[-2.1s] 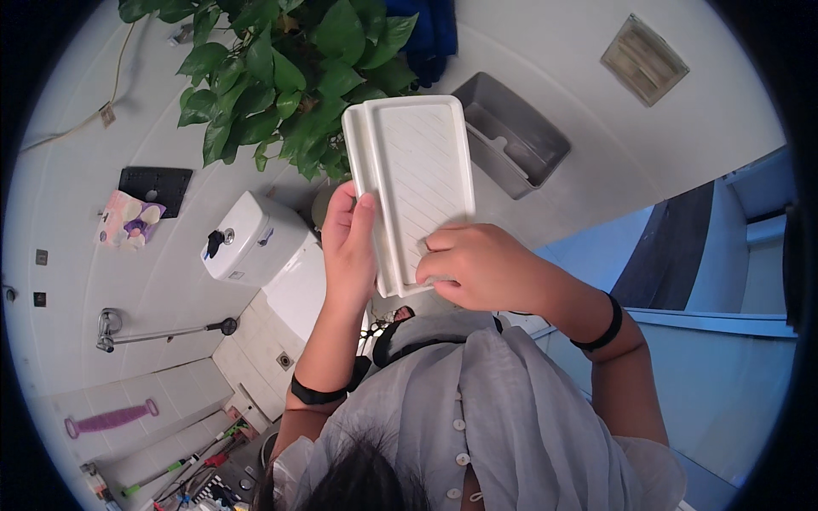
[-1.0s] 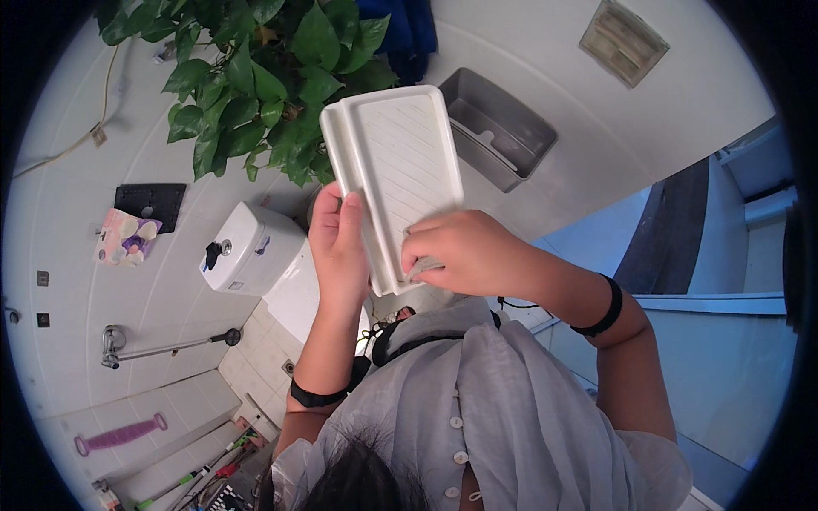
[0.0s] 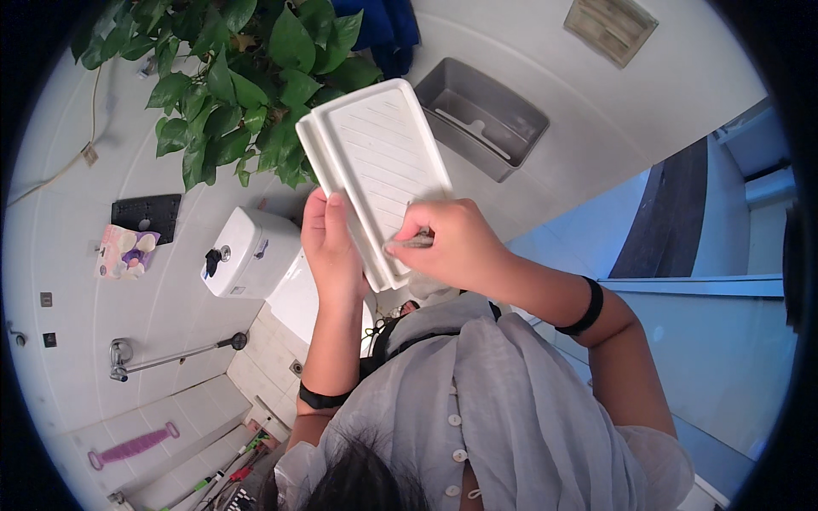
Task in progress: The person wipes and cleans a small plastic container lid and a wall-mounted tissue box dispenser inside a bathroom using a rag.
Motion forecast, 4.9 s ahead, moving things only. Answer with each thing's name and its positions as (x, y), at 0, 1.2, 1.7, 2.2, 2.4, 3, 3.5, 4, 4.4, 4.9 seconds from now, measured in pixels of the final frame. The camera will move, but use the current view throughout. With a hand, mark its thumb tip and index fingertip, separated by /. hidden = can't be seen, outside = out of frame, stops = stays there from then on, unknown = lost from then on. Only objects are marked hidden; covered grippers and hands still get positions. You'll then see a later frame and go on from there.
white plastic lid: (376, 176) (378, 177) (381, 172) (363, 175) (372, 180) (364, 187) (362, 188) (372, 191) (380, 188) (390, 189)
beige cleaning rag: (414, 241) (410, 241) (410, 230) (474, 167) (407, 190) (409, 245) (406, 243) (416, 249) (401, 254) (413, 257)
left hand: (332, 194)/(344, 183) (333, 189)/(349, 182) (344, 190)/(358, 182) (320, 191)/(333, 186) (328, 187)/(343, 184) (318, 183)/(334, 189) (315, 183)/(331, 188) (323, 184)/(338, 192) (335, 182)/(348, 189) (347, 181)/(358, 191)
right hand: (398, 251)/(410, 242) (398, 248)/(405, 238) (398, 236)/(401, 224) (484, 102)/(476, 92) (412, 185)/(399, 163) (428, 266)/(412, 258) (426, 265)/(396, 258) (441, 272)/(413, 264) (431, 276)/(403, 266) (441, 277)/(416, 271)

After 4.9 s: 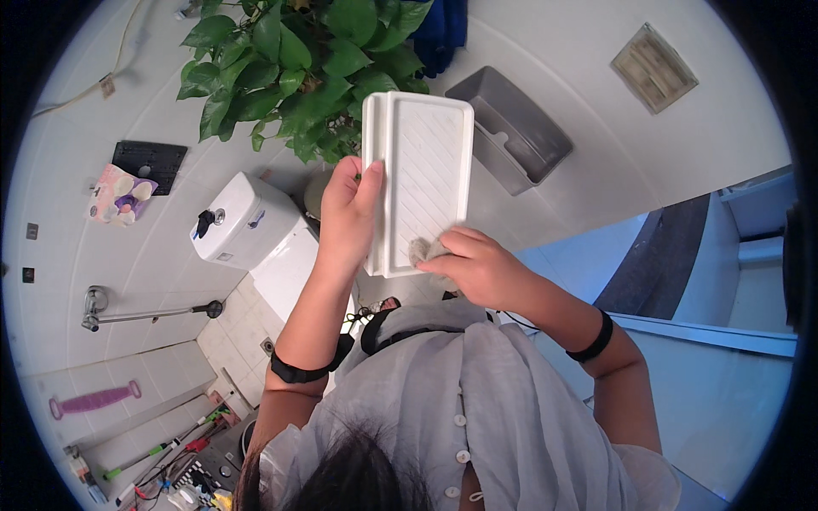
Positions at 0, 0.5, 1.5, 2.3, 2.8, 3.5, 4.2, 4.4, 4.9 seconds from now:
white plastic lid: (417, 180) (408, 168) (394, 180) (364, 163) (392, 167) (390, 167) (365, 162) (380, 163) (409, 164)
beige cleaning rag: (426, 252) (420, 237) (505, 168) (482, 242) (468, 258) (469, 244) (487, 228) (477, 265) (466, 239)
left hand: (375, 163)/(383, 175) (368, 161)/(371, 175) (370, 225)/(376, 174) (396, 226)/(380, 212) (413, 239)/(404, 232) (409, 231)/(403, 213) (377, 210)/(363, 176) (389, 218)/(378, 189) (409, 234)/(416, 211)
right hand: (449, 276)/(426, 266) (442, 264)/(425, 256) (506, 185)/(497, 160) (467, 220)/(470, 206) (458, 217)/(452, 208) (464, 220)/(477, 215) (487, 193)/(486, 202) (464, 219)/(468, 223) (459, 223)/(475, 226)

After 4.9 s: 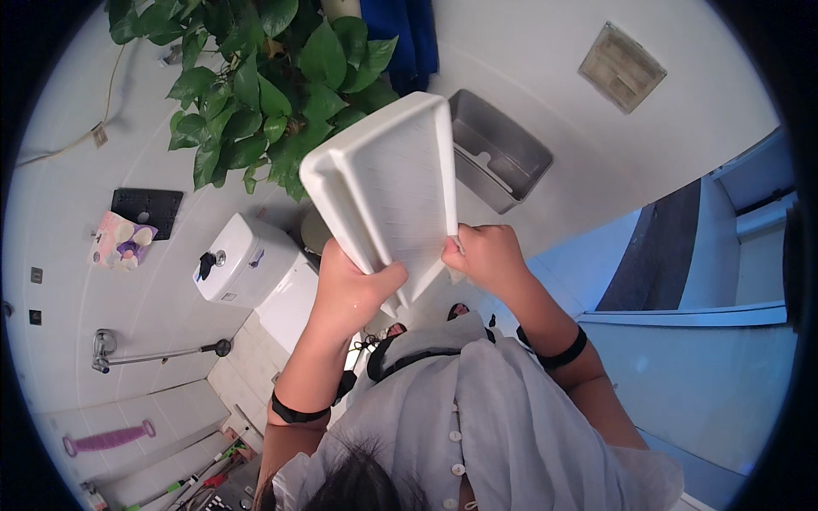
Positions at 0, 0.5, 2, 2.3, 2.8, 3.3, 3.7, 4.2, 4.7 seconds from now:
white plastic lid: (390, 198) (359, 189) (417, 210) (427, 224) (372, 198) (382, 230) (363, 313) (310, 332) (317, 318)
beige cleaning rag: (455, 259) (499, 224) (472, 200) (456, 208) (450, 243) (497, 262) (493, 287) (423, 316) (416, 329)
left hand: (397, 264)/(401, 241) (367, 240)/(364, 205) (418, 265)/(421, 245) (426, 275)/(429, 256) (366, 240)/(353, 210) (388, 238)/(378, 224) (357, 334)/(351, 321) (327, 332)/(315, 320) (335, 320)/(323, 307)
right hand: (447, 245)/(462, 246) (517, 174)/(500, 186) (459, 187)/(477, 186) (432, 185)/(436, 174) (462, 233)/(455, 225) (497, 249)/(494, 246) (487, 274)/(484, 275) (425, 305)/(426, 302) (422, 321)/(422, 320)

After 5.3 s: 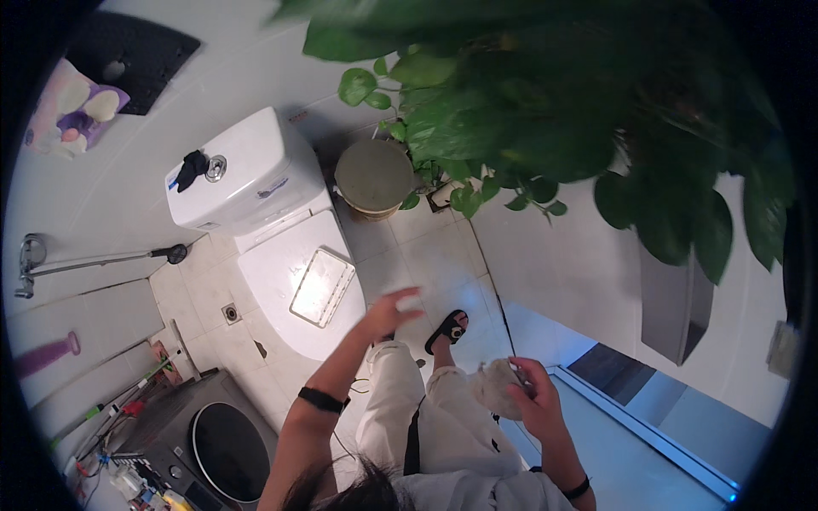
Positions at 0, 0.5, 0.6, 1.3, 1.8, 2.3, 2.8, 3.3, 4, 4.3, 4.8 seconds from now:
beige cleaning rag: (496, 387) (576, 405) (585, 408) (643, 377) (601, 303) (611, 263) (618, 259) (598, 282) (625, 200) (598, 309) (593, 350)
gray plastic tissue box: (675, 307) (675, 307) (675, 307) (675, 307) (675, 307) (691, 285) (687, 287) (685, 294) (668, 269) (659, 279) (653, 305)
left hand: (413, 317)/(412, 287) (549, 403)/(548, 389) (583, 397)/(584, 379) (624, 372)/(627, 355) (599, 280)/(611, 264) (629, 311)/(632, 293) (631, 297)/(641, 275) (619, 293)/(626, 288) (637, 223)/(651, 228) (602, 251)/(621, 252) (592, 298)/(607, 306)
right hand: (511, 388)/(512, 364) (592, 432)/(615, 380) (599, 431)/(606, 402) (649, 425)/(658, 396) (679, 366)/(699, 342) (665, 346)/(672, 319) (663, 346)/(671, 322) (664, 350)/(672, 317) (644, 340)/(651, 326) (645, 351)/(652, 338) (646, 374)/(652, 368)

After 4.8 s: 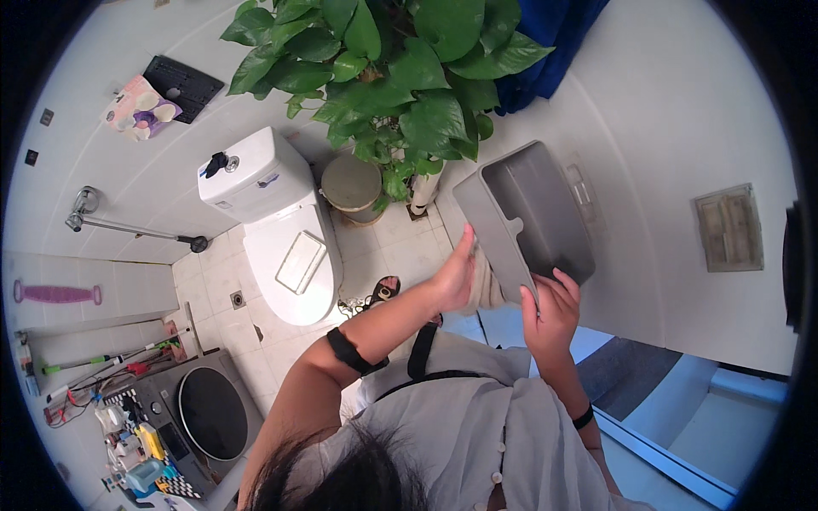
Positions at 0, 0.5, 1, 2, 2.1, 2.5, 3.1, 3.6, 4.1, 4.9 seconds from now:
beige cleaning rag: (486, 281) (434, 220) (426, 248) (478, 210) (483, 205) (473, 218) (477, 209) (474, 212) (468, 214) hidden
gray plastic tissue box: (525, 224) (521, 242) (524, 255) (566, 204) (569, 202) (549, 207) (552, 206) (546, 205) (538, 209) (526, 213)
left hand: (461, 221)/(504, 247) (408, 172)/(456, 195) (459, 213)/(461, 218) (504, 165)/(488, 171) (515, 160)/(496, 166) (499, 165)/(484, 175) (498, 156)/(491, 171) (493, 155)/(485, 163) (481, 163)/(482, 172) (449, 173)/(473, 163)
right hand: (526, 290)/(531, 281) (534, 315)/(539, 313) (526, 325)/(532, 321) (548, 272)/(558, 273) (552, 266)/(561, 267) (537, 262)/(545, 265) (538, 262)/(548, 264) (537, 250)/(553, 274) (531, 256)/(545, 272) (552, 271)/(602, 255)

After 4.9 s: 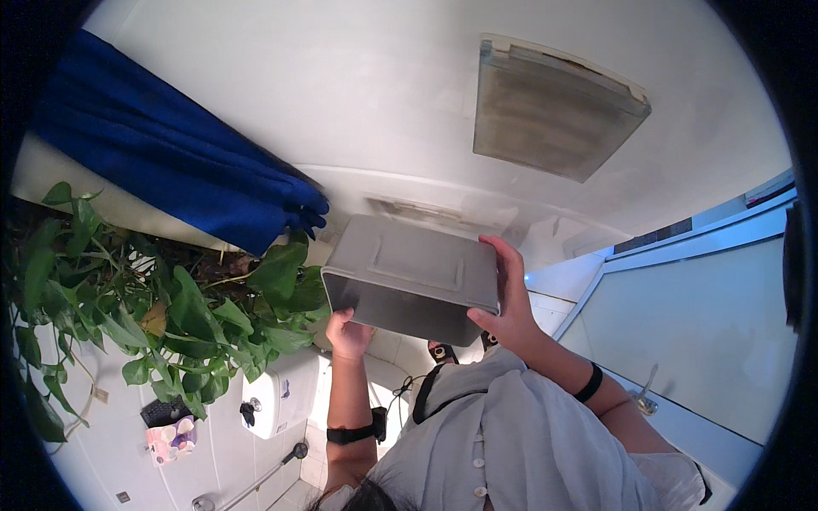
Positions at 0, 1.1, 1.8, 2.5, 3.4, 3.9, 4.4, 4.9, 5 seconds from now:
beige cleaning rag: hidden (379, 318) (373, 314) (385, 309) (447, 268) (383, 286) (354, 323) (362, 394) (372, 414)
gray plastic tissue box: (412, 280) (408, 267) (408, 257) (412, 258) (409, 242) (413, 248) (416, 239) (431, 229) (428, 230)
left hand: (345, 313)/(351, 280) (333, 274)/(349, 257) (311, 256)/(344, 247) (328, 263)/(357, 250) (474, 310)/(456, 295) (386, 294)/(385, 277) (364, 340)/(354, 320) (390, 402)/(363, 384) (401, 403)/(376, 390)
right hand: (465, 314)/(494, 237) (481, 242)/(478, 239) (495, 218)/(464, 231) (492, 227)/(467, 236) (488, 216)/(464, 229) (489, 215)/(467, 229) (492, 211)/(471, 224) (506, 201)/(471, 207) (504, 200)/(469, 206)

